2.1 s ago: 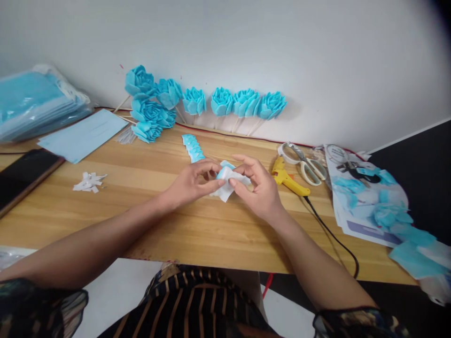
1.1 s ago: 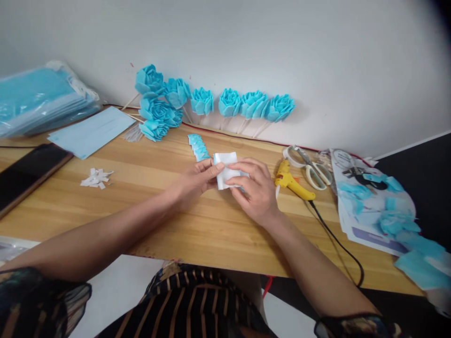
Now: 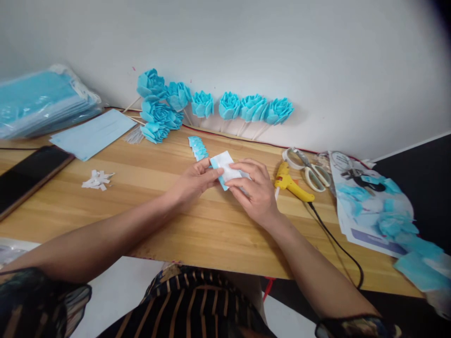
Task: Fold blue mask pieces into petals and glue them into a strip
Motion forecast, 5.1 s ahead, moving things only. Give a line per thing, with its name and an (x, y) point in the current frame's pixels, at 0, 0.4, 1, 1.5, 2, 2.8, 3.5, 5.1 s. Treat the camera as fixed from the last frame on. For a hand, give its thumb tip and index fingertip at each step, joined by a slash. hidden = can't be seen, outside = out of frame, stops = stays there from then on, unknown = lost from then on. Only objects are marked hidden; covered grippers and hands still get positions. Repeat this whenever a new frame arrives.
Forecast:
blue and white mask piece: (224, 169) (226, 168) (228, 170) (233, 173) (232, 177) (228, 180) (228, 180) (240, 174)
left hand: (228, 170)/(229, 165) (233, 174)/(230, 171) (233, 179)/(228, 166) (230, 176)/(229, 160) (233, 184)/(225, 192) (230, 176)/(222, 186) (229, 176)/(224, 184) unknown
right hand: (232, 183)/(226, 186) (237, 178)/(234, 178) (237, 177)/(238, 162) (232, 184)/(232, 160) (236, 180)/(234, 167) (238, 180)/(231, 184) (232, 185)/(228, 167) (237, 177)/(233, 159)

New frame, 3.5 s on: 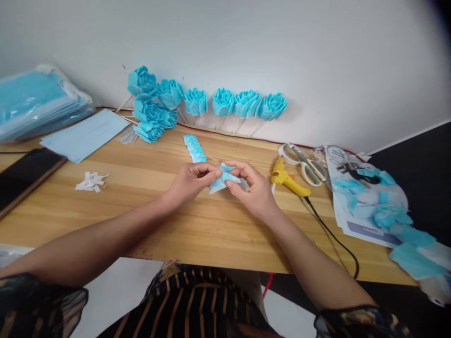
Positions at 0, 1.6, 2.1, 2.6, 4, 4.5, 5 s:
blue and white mask piece: (223, 177) (235, 171) (239, 166) (234, 175) (219, 166) (213, 160) (215, 161)
yellow hot glue gun: (284, 177) (284, 177) (284, 177) (284, 177) (284, 177) (279, 173) (277, 159)
right hand: (227, 182)/(223, 165) (232, 174)/(228, 156) (238, 169)/(234, 152) (232, 178)/(229, 150) (267, 162)/(258, 140) (290, 187)/(279, 169) (279, 157)/(261, 142)

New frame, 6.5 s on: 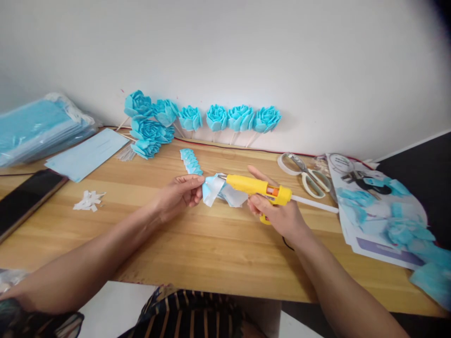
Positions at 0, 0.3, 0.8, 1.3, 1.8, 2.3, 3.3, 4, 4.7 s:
blue and white mask piece: (212, 188) (207, 179) (209, 178) (210, 180) (209, 179) (209, 178) (209, 180) (210, 183) (212, 185)
yellow hot glue gun: (259, 190) (259, 191) (249, 201) (246, 202) (243, 206) (245, 204) (253, 196) (266, 181) (282, 200)
left hand: (208, 179)/(200, 189) (203, 172)/(195, 183) (202, 170)/(203, 175) (202, 171)/(204, 176) (202, 170)/(203, 176) (202, 170)/(204, 175) (203, 171)/(202, 177) (204, 174)/(203, 181) (206, 176)/(204, 184)
right hand: (246, 195)/(246, 166) (245, 198)/(248, 167) (238, 210)/(235, 178) (234, 211)/(231, 180) (231, 215)/(228, 181) (234, 212)/(233, 178) (249, 203)/(243, 169) (258, 184)/(254, 163) (298, 211)/(278, 186)

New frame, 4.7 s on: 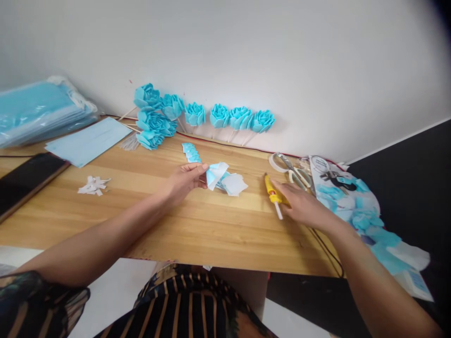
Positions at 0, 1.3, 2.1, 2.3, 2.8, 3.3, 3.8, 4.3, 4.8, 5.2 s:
blue and white mask piece: (216, 174) (215, 183) (218, 181) (219, 181) stops
left hand: (212, 165)/(208, 173) (215, 172)/(212, 181) (217, 176)/(213, 185) (219, 173)/(212, 188) (221, 181)/(215, 185) stops
right hand: (285, 202)/(270, 180) (221, 184)/(216, 187) (219, 185)/(218, 165) (222, 183)/(222, 164) (224, 181)/(222, 164) (222, 183)/(218, 166) (222, 185)/(219, 164) (220, 188)/(219, 163) (225, 184)/(224, 158) (246, 164)/(242, 154)

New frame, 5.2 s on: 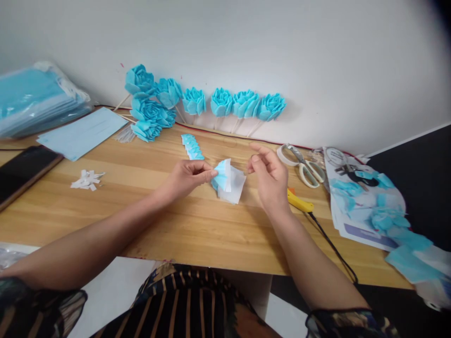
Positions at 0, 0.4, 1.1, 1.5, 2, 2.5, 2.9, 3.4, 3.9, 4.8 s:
left hand: (219, 174)/(213, 180) (222, 178)/(216, 185) (222, 175)/(214, 182) (222, 173)/(214, 181) (220, 166)/(211, 183) (222, 172)/(213, 180) (223, 174)/(214, 184) (223, 183)/(216, 187) (222, 185)/(214, 187) (220, 168)/(208, 185)
right hand: (251, 156)/(247, 144) (221, 178)/(228, 146) (223, 177)/(225, 149) (226, 175)/(228, 148) (227, 173)/(228, 148) (226, 175)/(224, 151) (229, 172)/(228, 152) (224, 177)/(225, 152) stops

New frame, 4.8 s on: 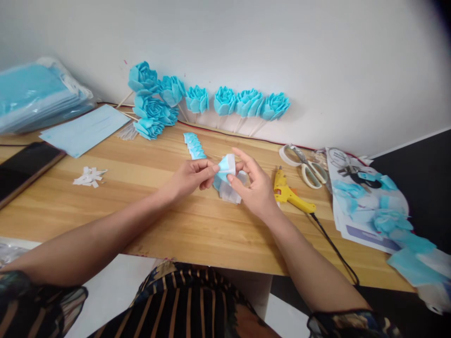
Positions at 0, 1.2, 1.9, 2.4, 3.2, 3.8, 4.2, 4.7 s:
blue and white mask piece: (226, 168) (225, 170) (224, 172) (221, 168) (218, 161) (218, 161) (221, 165) (221, 166)
yellow hot glue gun: (285, 192) (285, 192) (285, 192) (285, 192) (311, 165) (268, 174) (265, 174) (265, 175)
left hand: (223, 167)/(210, 184) (223, 174)/(215, 182) (222, 175)/(211, 183) (218, 169)/(209, 177) (218, 162)/(207, 172) (216, 161)/(207, 171) (221, 167)/(210, 175) (221, 168)/(212, 176)
right hand: (229, 176)/(229, 148) (228, 178)/(226, 151) (228, 175)/(231, 149) (296, 160)/(296, 132) (297, 170)/(293, 152) (271, 175)/(249, 174) (266, 177)/(245, 176) (262, 178)/(244, 175)

